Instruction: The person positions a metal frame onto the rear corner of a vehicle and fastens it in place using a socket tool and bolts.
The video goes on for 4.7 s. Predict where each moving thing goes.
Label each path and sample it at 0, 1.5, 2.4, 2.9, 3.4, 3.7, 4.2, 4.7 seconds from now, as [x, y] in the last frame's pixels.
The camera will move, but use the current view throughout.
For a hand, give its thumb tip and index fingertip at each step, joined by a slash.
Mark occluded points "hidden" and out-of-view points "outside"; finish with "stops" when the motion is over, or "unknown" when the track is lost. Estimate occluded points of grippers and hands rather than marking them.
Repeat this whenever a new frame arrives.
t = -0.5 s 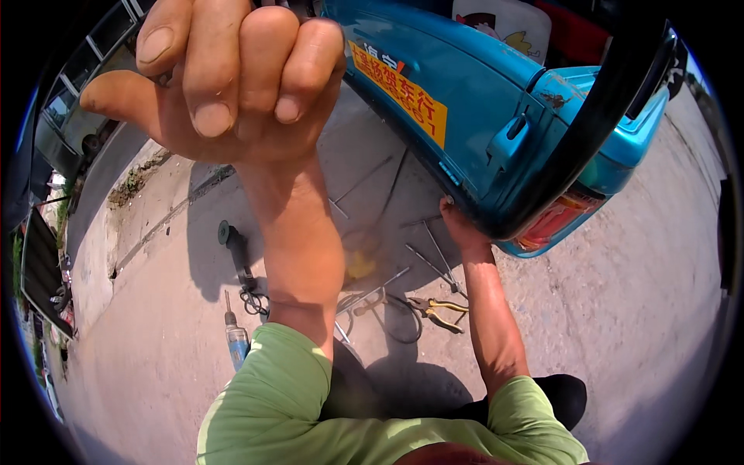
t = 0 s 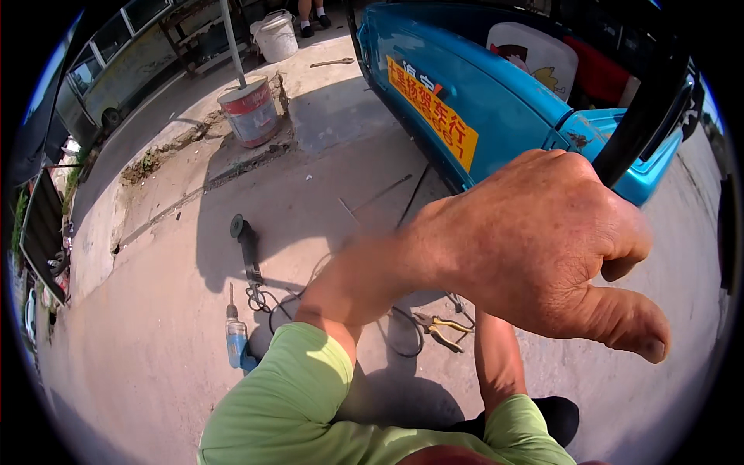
black tubular metal frame: [637, 116] [623, 134] [588, 177] [560, 144] [573, 170] [574, 181] [591, 171] [598, 170]
left hand: [643, 387]/[560, 274] outside/[532, 86] [503, 7]/outside unknown
right hand: [492, 218]/[480, 205] [505, 218]/[492, 204] [477, 216]/[470, 203] [501, 229]/[489, 206] [490, 225]/[487, 203] [451, 226]/[472, 206] [472, 221]/[474, 203] [480, 221]/[474, 205]

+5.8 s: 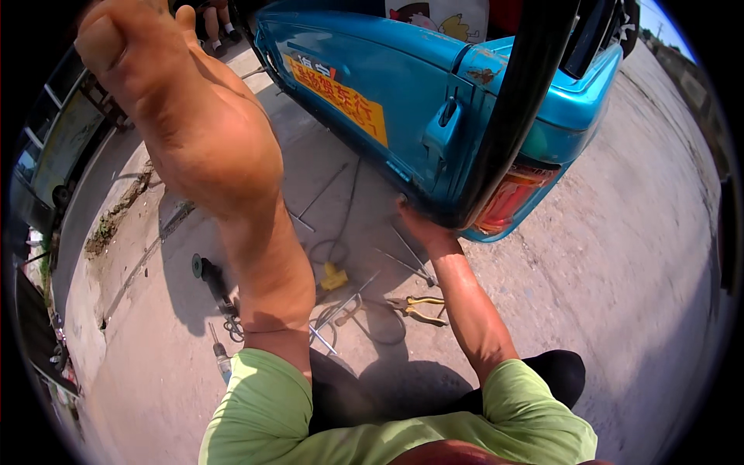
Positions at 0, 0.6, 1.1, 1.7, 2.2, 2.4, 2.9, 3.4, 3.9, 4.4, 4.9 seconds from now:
black tubular metal frame: [520, 105] [503, 125] [534, 102] [532, 88] stops
right hand: [421, 188]/[414, 176] [417, 188]/[409, 177] [448, 191]/[427, 181] [429, 207]/[403, 206] [420, 217]/[404, 217] [420, 219]/[405, 219] [415, 220]/[401, 221] [411, 222]/[397, 224] [406, 210]/[365, 205] [346, 279]/[339, 287] [442, 192]/[429, 178]

